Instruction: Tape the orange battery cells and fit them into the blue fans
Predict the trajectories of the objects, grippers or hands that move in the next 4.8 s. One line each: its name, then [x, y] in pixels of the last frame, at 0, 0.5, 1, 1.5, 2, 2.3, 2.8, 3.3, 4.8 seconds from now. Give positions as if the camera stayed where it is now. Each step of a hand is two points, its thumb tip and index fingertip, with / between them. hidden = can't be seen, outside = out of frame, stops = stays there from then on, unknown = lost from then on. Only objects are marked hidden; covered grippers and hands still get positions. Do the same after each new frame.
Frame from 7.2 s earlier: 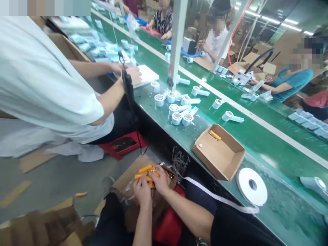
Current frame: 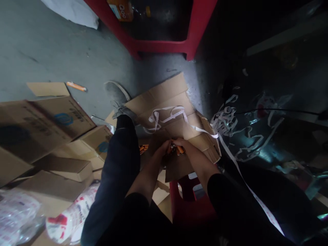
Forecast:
bunch of orange battery cells: [175, 148] [172, 145] [173, 147] outside hidden hidden hidden hidden hidden
large open cardboard box: [173, 130] [173, 130] [173, 130] [173, 130] [173, 130] [173, 130] [178, 125] [188, 123] hidden
orange battery cell: hidden [191, 136] [191, 136] [191, 136] [191, 136] [191, 136] [191, 136] [196, 129] hidden
right hand: [172, 143]/[174, 142] [167, 139]/[167, 139] [172, 139]/[172, 140] outside unknown

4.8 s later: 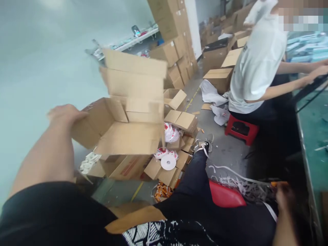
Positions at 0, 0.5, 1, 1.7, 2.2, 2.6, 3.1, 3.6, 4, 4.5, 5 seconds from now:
orange battery cell: hidden [269, 182] outside outside outside hidden hidden hidden hidden hidden hidden

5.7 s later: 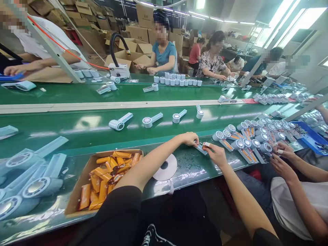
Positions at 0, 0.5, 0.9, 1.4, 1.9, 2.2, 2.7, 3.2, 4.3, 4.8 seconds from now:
white tape roll: [165, 167] [165, 167] [165, 167] [165, 167] [165, 167] [165, 167] [165, 167] [165, 172] [99, 210] [116, 199]
orange battery cell: [206, 147] hidden hidden hidden hidden [236, 118] stops
orange battery cell: hidden hidden hidden hidden hidden hidden hidden hidden [135, 174] [145, 182]
light blue handheld fan: [199, 146] [197, 145] [208, 117] [218, 115] [227, 114] [233, 114] stops
light blue handheld fan: [199, 113] [199, 113] [199, 113] [194, 113] [188, 114] [184, 140] [190, 146] stops
light blue handheld fan: [178, 116] [178, 116] [184, 113] [165, 112] [122, 114] [66, 156] hidden hidden hidden hidden
light blue handheld fan: [151, 120] [151, 120] [151, 120] [164, 115] [118, 124] [73, 164] [82, 153] [81, 167] stops
left hand: [196, 146]/[196, 145] [201, 140]/[199, 140] [191, 124]/[190, 114] [172, 126]/[170, 120] [138, 135]/[140, 121] [72, 177]/[76, 164] [90, 167]/[100, 156] [170, 180]/[168, 171] [98, 229]/[105, 211] [114, 216]/[123, 198]
right hand: [205, 148]/[203, 146] [196, 148]/[197, 146] [211, 124]/[211, 123] unknown

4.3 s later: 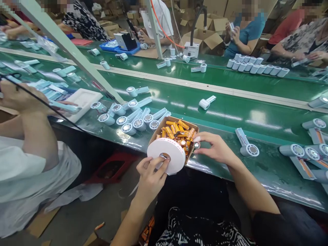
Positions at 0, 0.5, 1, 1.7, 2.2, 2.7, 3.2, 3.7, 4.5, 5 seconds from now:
white tape roll: [166, 156] [176, 155] [186, 154] [211, 147] stops
orange battery cell: [195, 144] [198, 155] [209, 147] [282, 158] [265, 149] [252, 124] [231, 112] hidden hidden hidden
light blue handheld fan: [206, 103] [206, 103] [206, 103] [216, 105] [211, 112] [219, 112] [222, 111] [223, 112] [226, 112] [228, 111]
left hand: [162, 167]/[170, 159] [171, 166]/[181, 157] [192, 165]/[193, 154] [224, 121]/[219, 119] [211, 111]/[213, 109] [216, 113]/[217, 113] [222, 108]/[222, 110] [226, 105]/[226, 105] [225, 115]/[228, 108] [213, 144]/[216, 135]
right hand: [192, 152]/[191, 144] [192, 165]/[202, 162] [212, 150]/[211, 144] [293, 156]/[307, 147] [281, 143]/[290, 132] [261, 119]/[262, 109] [233, 112]/[231, 107] [225, 115]/[224, 113] [233, 116]/[230, 115] [235, 116]/[232, 116]

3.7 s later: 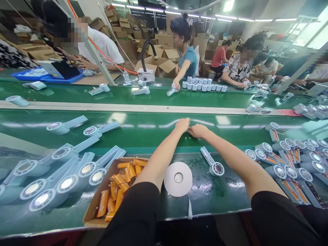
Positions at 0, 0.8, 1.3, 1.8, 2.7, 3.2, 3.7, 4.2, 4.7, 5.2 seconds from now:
white tape roll: [178, 179] [178, 179] [178, 179] [175, 184] [114, 222] [137, 209] [177, 207] [175, 185] stops
orange battery cell: hidden hidden hidden hidden [158, 181] [168, 197] [233, 162] [255, 174] [230, 154] [197, 141]
light blue handheld fan: [213, 164] [213, 164] [213, 164] [213, 164] [213, 164] [213, 164] [213, 164] [211, 157] [188, 139] [193, 138]
light blue handheld fan: [189, 128] [192, 128] [193, 126] [207, 126] stops
left hand: [188, 123]/[189, 123] [190, 132]/[191, 125] [182, 171]/[184, 158] [174, 210]/[175, 190] [111, 241]/[116, 230] [133, 227]/[141, 214] [182, 218]/[181, 205] [224, 169]/[211, 162] [187, 143]/[188, 142] [192, 135]/[194, 135]
right hand: [190, 132]/[189, 130] [196, 133]/[194, 131] [198, 132]/[196, 131] [197, 196]/[187, 176] [157, 192]/[160, 172] [162, 215]/[158, 194] [226, 167]/[224, 157] [249, 178]/[260, 165] [226, 158]/[233, 146] [195, 144]/[196, 137]

